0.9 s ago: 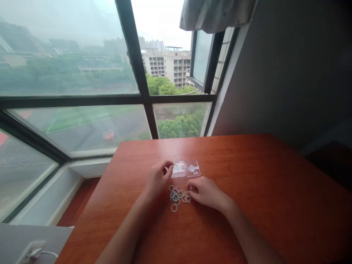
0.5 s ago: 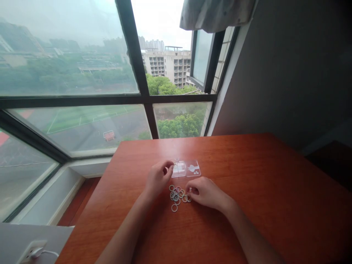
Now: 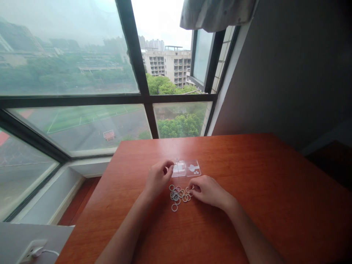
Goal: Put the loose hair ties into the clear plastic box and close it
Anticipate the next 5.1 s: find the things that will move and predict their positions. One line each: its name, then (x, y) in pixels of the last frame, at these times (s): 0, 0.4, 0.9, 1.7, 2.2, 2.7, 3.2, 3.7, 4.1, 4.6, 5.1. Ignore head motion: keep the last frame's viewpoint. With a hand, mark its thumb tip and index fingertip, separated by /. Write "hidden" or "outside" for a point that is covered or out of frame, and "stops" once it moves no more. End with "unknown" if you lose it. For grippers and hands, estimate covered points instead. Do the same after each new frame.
yellow hair tie: (185, 198) (185, 198) (189, 183) (175, 165) (174, 164) (174, 164) (174, 164) hidden hidden hidden hidden
yellow hair tie: (181, 194) (181, 194) (181, 194) (181, 194) (181, 194) (182, 194) (184, 193) (188, 179) (187, 181) (171, 164) (174, 164)
left hand: (172, 167)/(174, 167) (172, 167)/(173, 167) (174, 169)/(176, 168) (173, 166)/(174, 169) (171, 164)/(171, 165) (169, 165)/(169, 166) (170, 166)/(171, 168) (183, 174)/(184, 176) (185, 178)/(185, 181) (170, 163)/(170, 165) (170, 164)/(170, 165)
right hand: (194, 190)/(190, 192) (192, 194)/(187, 196) (191, 182)/(190, 183) (190, 181)/(188, 182) (190, 193)/(187, 194) (186, 190)/(184, 190) (188, 189)/(187, 190) (190, 179)/(190, 179) stops

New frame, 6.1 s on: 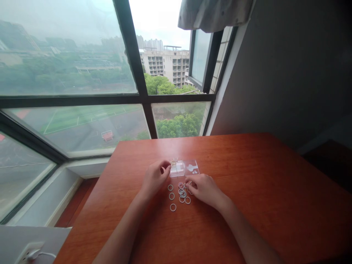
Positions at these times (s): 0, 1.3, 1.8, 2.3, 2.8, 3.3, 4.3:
white hair tie: (187, 184) (191, 182) (187, 178) (182, 175) (172, 171) (173, 172) hidden
white hair tie: (190, 191) (190, 191) (190, 191) (190, 191) (190, 191) (191, 190) (187, 181)
left hand: (170, 168)/(171, 168) (170, 169)/(171, 170) (186, 177)/(187, 179) (181, 175)/(182, 178) (170, 172)/(171, 173) (170, 170)/(171, 171) (186, 182)/(186, 183)
right hand: (188, 185)/(185, 186) (193, 181)/(192, 182) (190, 177)/(190, 178) (191, 177)/(189, 177) (193, 187)/(192, 188) (194, 191)/(191, 189) (190, 182)/(189, 183)

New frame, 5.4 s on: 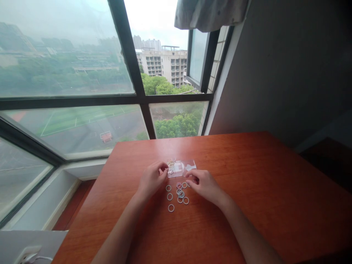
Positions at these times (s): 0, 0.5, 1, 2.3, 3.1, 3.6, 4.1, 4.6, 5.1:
white hair tie: (186, 200) (186, 200) (186, 201) (185, 179) (171, 172) (171, 172) hidden hidden hidden
white hair tie: hidden hidden hidden hidden (179, 192) (180, 191) (182, 180) (183, 179) (175, 174)
left hand: (167, 170)/(168, 171) (166, 170)/(167, 171) (166, 170)/(167, 171) (184, 180)/(184, 183) (166, 170)/(168, 169) (165, 169)/(167, 169) (178, 177)/(179, 179) (181, 181)/(182, 183) (175, 174)/(176, 176)
right hand: (189, 181)/(185, 179) (190, 194)/(187, 193) (189, 200)/(188, 202) (187, 179)/(187, 180) (182, 188)/(182, 190) (181, 191)/(180, 190) (184, 180)/(185, 182) (185, 179)/(185, 181) (186, 177)/(186, 178)

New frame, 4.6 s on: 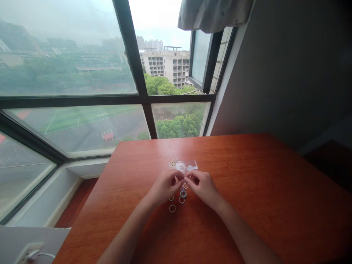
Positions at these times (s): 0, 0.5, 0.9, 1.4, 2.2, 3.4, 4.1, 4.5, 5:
white hair tie: (184, 180) (177, 174) (172, 172) (172, 173) hidden hidden hidden hidden hidden
white hair tie: (181, 200) (181, 200) (181, 200) (181, 200) (182, 202) (183, 186) hidden hidden hidden
white hair tie: (172, 208) (172, 208) (172, 208) (172, 208) (172, 208) (172, 208) (176, 202) (181, 199) (181, 196)
pale green hair tie: (171, 197) (171, 197) (171, 197) (171, 197) (171, 197) (171, 197) (174, 195) (179, 193) (178, 192)
left hand: (183, 181)/(184, 183) (177, 174)/(178, 176) (169, 172)/(170, 175) (168, 171)/(169, 172) (169, 171)/(170, 173) (170, 170)/(170, 172) (168, 168)/(168, 171) (168, 169)/(168, 172) (168, 170)/(168, 173)
right hand: (186, 179)/(186, 181) (188, 178)/(187, 178) (187, 179)/(187, 180) (185, 192)/(183, 194) (184, 200)/(181, 202) (183, 185)/(183, 187) (178, 199)/(176, 201) (183, 195)/(182, 197) (183, 193)/(183, 194)

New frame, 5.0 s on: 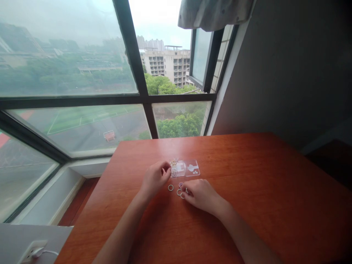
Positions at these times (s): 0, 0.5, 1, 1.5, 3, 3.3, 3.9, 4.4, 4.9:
white hair tie: (183, 195) (185, 178) (185, 178) (173, 171) (173, 173) hidden hidden hidden hidden
pale green hair tie: hidden hidden hidden (193, 184) (193, 185) (192, 185) (191, 188) (188, 185) (187, 177)
left hand: (170, 170)/(170, 173) (182, 177)/(184, 180) (182, 177)/(183, 181) (171, 171)/(172, 173) (169, 169)/(170, 169) (170, 170)/(172, 171) (172, 171)/(174, 172) (172, 171)/(173, 172) (184, 178)/(185, 180)
right hand: (185, 193)/(184, 193) (189, 178)/(190, 180) (190, 177)/(190, 180) (192, 175)/(190, 174) (195, 185)/(196, 186) (195, 184)/(196, 185) (194, 186)/(194, 188) (191, 187)/(192, 188) (190, 177)/(190, 178)

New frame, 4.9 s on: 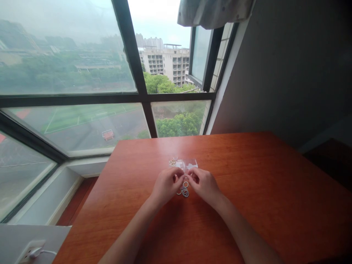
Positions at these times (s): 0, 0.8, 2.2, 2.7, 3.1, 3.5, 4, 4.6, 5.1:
pale green hair tie: (185, 176) (173, 162) hidden hidden hidden hidden hidden hidden hidden
blue hair tie: (185, 192) (185, 192) (187, 175) (176, 161) (179, 162) (179, 162) (179, 162) (179, 162) hidden
blue hair tie: hidden (186, 193) (186, 193) (186, 193) (186, 193) (186, 192) (187, 193) (186, 194) (189, 170)
left hand: (183, 177)/(183, 179) (173, 162)/(173, 161) (184, 177)/(185, 179) (175, 162)/(176, 164) (174, 159)/(175, 160) (172, 161)/(173, 163) (174, 163)/(175, 164) (173, 163)/(174, 164) (186, 171)/(187, 173)
right hand: (189, 176)/(189, 177) (191, 183)/(190, 184) (191, 176)/(190, 177) (188, 187)/(188, 189) (189, 188)/(188, 189) (189, 189)/(187, 190) (188, 188)/(188, 191) (189, 192)/(188, 193) (192, 172)/(192, 173)

